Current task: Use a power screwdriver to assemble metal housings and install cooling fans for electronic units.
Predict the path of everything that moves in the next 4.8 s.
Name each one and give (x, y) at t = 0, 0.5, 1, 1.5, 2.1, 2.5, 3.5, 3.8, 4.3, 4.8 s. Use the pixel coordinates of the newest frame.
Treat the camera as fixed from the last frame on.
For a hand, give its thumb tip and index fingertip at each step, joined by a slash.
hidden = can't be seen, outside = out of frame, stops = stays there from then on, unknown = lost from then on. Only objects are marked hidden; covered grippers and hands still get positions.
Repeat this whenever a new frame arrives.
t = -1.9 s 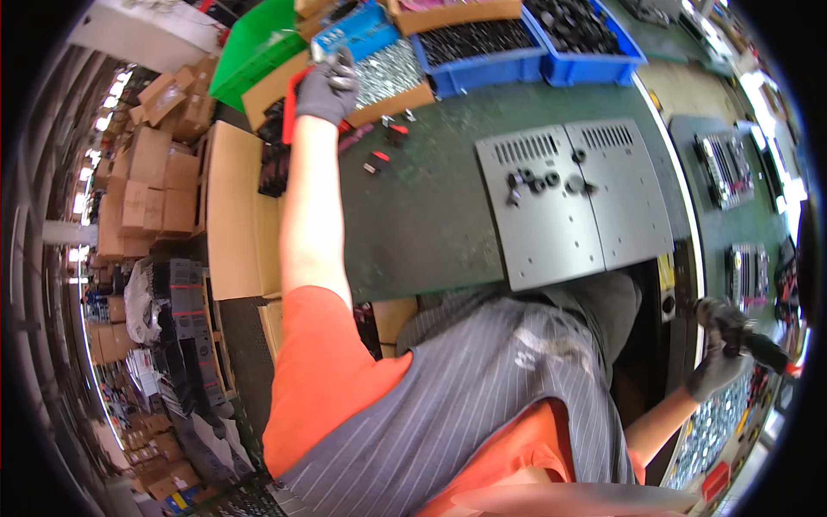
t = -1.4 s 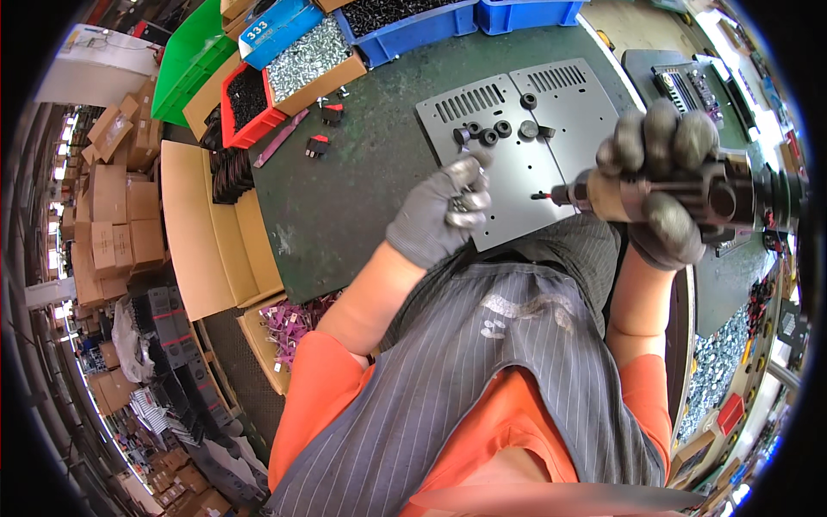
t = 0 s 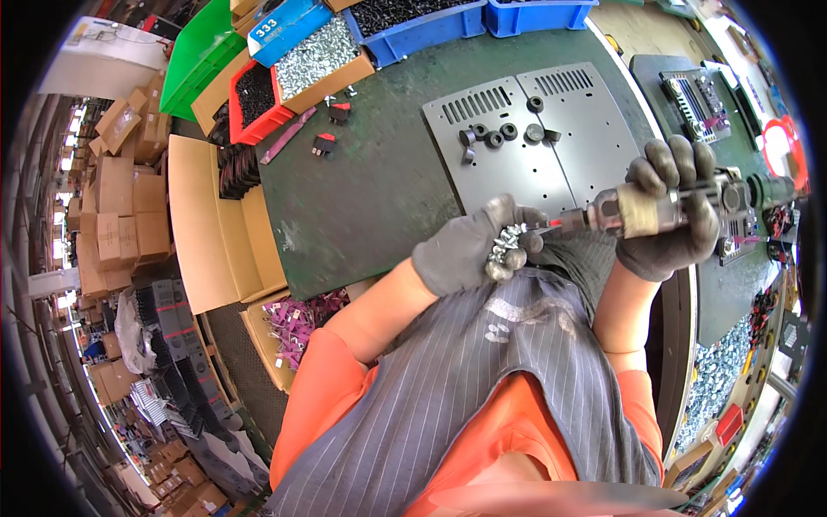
pneumatic screwdriver: (669, 207) (656, 147) (555, 25) (436, 29) (393, 35) (560, 15) (666, 160) (656, 167) (666, 115) (590, 20)
black rubber foot: (467, 137) (460, 143) (428, 111) (438, 117) stops
black rubber foot: (479, 131) (479, 131) (479, 131) (479, 131) (479, 131) (479, 131) (479, 131) (479, 131) (479, 131) (514, 95)
handful of silver screws: (505, 242) hidden hidden hidden hidden (404, 127) (488, 206) (490, 214) hidden hidden
left hand: (501, 198)/(527, 217) (452, 150)/(452, 136) (441, 124)/(440, 106) (454, 127)/(448, 113) (443, 125)/(434, 115) (402, 103)/(413, 95) (491, 169)/(511, 168) (496, 171)/(520, 177) (468, 133)/(475, 115) (511, 100)/(511, 86)
right hand: (701, 210)/(706, 175) (671, 137)/(669, 94) (532, 17)/outside (400, 49)/(407, 27) (383, 79)/(379, 37) (509, 51)/(502, 3) (673, 173)/(651, 95) (660, 198)/(644, 116) (686, 124)/(644, 76) (558, 19)/(554, 1)

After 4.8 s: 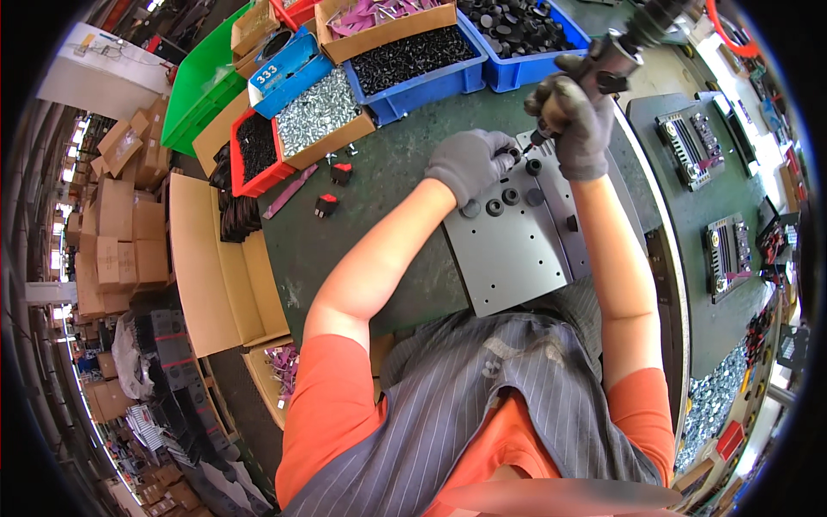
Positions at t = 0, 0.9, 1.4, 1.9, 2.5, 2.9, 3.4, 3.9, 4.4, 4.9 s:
pneumatic screwdriver: (592, 81) (605, 84) (691, 222) (706, 245) (645, 102) (556, 65) (613, 69) (706, 234) (702, 221) (701, 173)
black rubber foot: (534, 196) (534, 196) (534, 196) (534, 196) (534, 196) (534, 196) (534, 196) (534, 196) (534, 196) (528, 176)
black rubber foot: (534, 167) (534, 167) (534, 167) (534, 167) (530, 144) (530, 147) stops
handful of silver screws: hidden hidden (520, 243) (541, 253) (509, 228) (488, 212) (464, 195) (531, 252) hidden hidden
left hand: (510, 160)/(509, 144) (461, 159)/(477, 152) (526, 205)/(550, 202) (554, 219)/(577, 220) (529, 152)/(521, 139) (526, 149)/(518, 136) (467, 162)/(485, 159) (542, 214)/(565, 220) (562, 224)/(564, 213) (534, 186)/(526, 165)
right hand: (561, 84)/(556, 59) (582, 99)/(559, 57) (689, 238)/(680, 172) (707, 264)/(696, 196) (623, 99)/(615, 82) (525, 77)/(531, 62) (576, 80)/(570, 49) (699, 250)/(695, 178) (713, 228)/(697, 179) (700, 172)/(687, 141)

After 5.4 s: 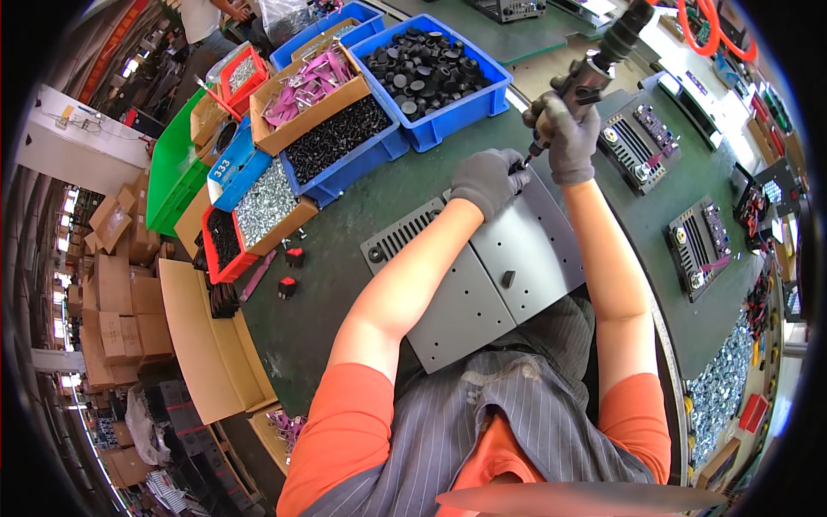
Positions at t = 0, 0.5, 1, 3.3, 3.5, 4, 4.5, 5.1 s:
pneumatic screwdriver: (578, 93) (538, 91) (646, 157) (680, 227) (644, 204) (656, 210) (636, 315) (617, 344)
black rubber foot: (508, 278) (508, 278) (508, 278) (589, 266) (590, 259) (587, 272) hidden hidden
handful of silver screws: hidden hidden hidden hidden hidden (484, 282) (481, 316) (480, 339)
left hand: (527, 177)/(518, 161) (530, 172)/(512, 163) (498, 136)/(494, 132) (590, 268)/(584, 251) (588, 266)/(579, 252) (495, 247)/(510, 248) (486, 283)/(508, 285) (491, 307)/(513, 313)
right hand: (546, 98)/(553, 79) (505, 107)/(512, 89) (604, 179)/(600, 128) (657, 226)/(662, 195) (607, 216)/(619, 183) (617, 224)/(621, 183) (632, 333)/(634, 260) (611, 362)/(612, 294)

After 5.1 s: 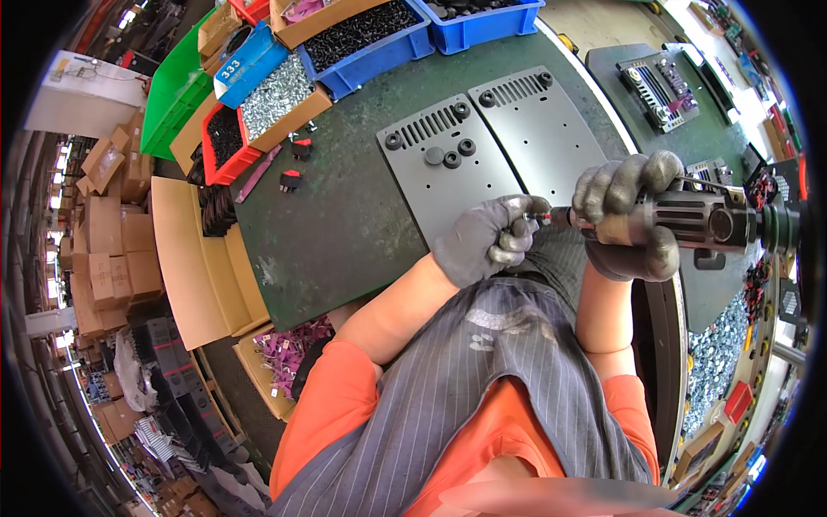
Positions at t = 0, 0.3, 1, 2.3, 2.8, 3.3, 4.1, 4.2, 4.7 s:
pneumatic screwdriver: (665, 221) (672, 191) (621, 146) (629, 179) (652, 178) (607, 178) (639, 189) (642, 191) (630, 198)
black rubber foot: (452, 160) (452, 160) (452, 160) (452, 160) (451, 157) (524, 222) (521, 221) (521, 221) hidden
black rubber foot: (467, 147) (466, 146) (549, 207) stops
handful of silver screws: (501, 238) hidden hidden (475, 224) hidden hidden (472, 220) (478, 224) (480, 256)
left hand: (516, 203)/(539, 212) (478, 153)/(471, 139) (553, 215)/(544, 199) (477, 181)/(502, 190) (460, 166)/(447, 138) (526, 231)/(520, 210) (477, 184)/(499, 175) (481, 190)/(508, 190) (485, 211)/(513, 220)
right hand: (662, 241)/(658, 169) (686, 194)/(667, 144) (576, 166)/(576, 133) (636, 197)/(614, 118) (665, 178)/(640, 128) (569, 189)/(577, 147) (624, 199)/(624, 129) (632, 203)/(633, 128) (631, 216)/(610, 138)

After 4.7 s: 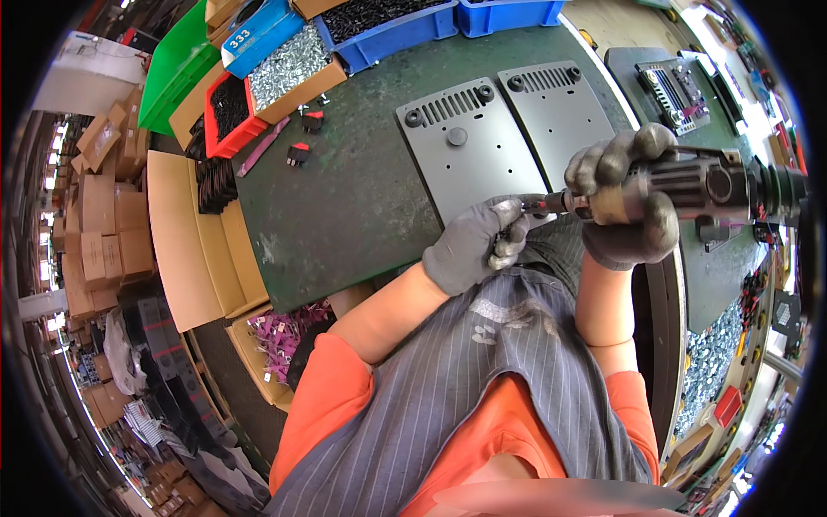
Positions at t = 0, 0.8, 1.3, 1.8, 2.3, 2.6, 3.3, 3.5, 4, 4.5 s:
pneumatic screwdriver: (662, 193) (599, 191) (506, 174) (536, 191) (487, 211) (470, 179) (466, 190) (464, 192) (468, 193) (535, 244)
black rubber foot: (456, 137) (448, 219) (461, 243) (453, 238) (461, 238) stops
left hand: (507, 196)/(533, 207) (463, 232)/(460, 204) (482, 249)/(462, 232) (488, 256)/(470, 211) (431, 187)/(432, 154) (354, 81)/(349, 62) (253, 116)/(241, 112) (250, 114)/(246, 111) (217, 104)/(219, 99) (415, 180)/(431, 179)
right hand: (662, 210)/(645, 134) (578, 212)/(575, 139) (457, 218)/(460, 172) (472, 235)/(475, 172) (495, 190)/(460, 210) (482, 206)/(450, 186) (478, 225)/(451, 198) (478, 226)/(454, 199) (476, 227)/(452, 198) (545, 284)/(512, 239)

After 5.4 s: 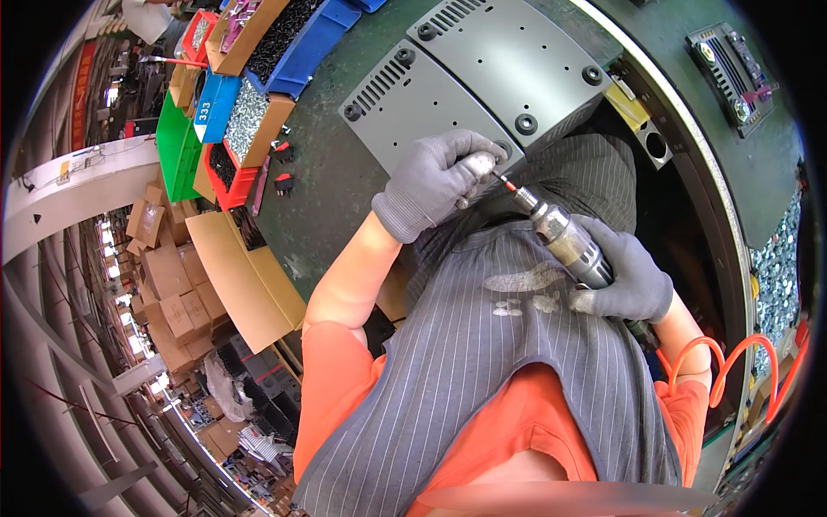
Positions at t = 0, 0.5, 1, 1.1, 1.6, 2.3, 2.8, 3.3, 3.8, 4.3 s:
pneumatic screwdriver: (578, 252) (590, 256) (604, 252) (604, 243) (599, 235) (590, 240) (529, 231) (539, 230) (601, 215) (566, 224)
gray vented metal housing panel: (424, 123) (424, 123) (424, 123) (424, 123) (424, 123) (424, 123) (424, 123) (424, 123) (406, 91) (405, 84)
left hand: (488, 159)/(501, 156) (497, 163)/(508, 161) (422, 128)/(443, 103) (416, 126)/(434, 99) (420, 121)/(443, 102) (422, 138)/(441, 126) (415, 147)/(441, 148) (471, 235)/(456, 236) (420, 163)/(381, 158) (431, 148)/(397, 138)
right hand: (578, 309)/(567, 221) (589, 311)/(576, 223) (594, 297)/(594, 222) (595, 287)/(596, 219) (591, 274)/(590, 211) (586, 294)/(574, 209) (533, 289)/(512, 205) (546, 293)/(521, 206) (618, 293)/(575, 191) (572, 298)/(545, 210)

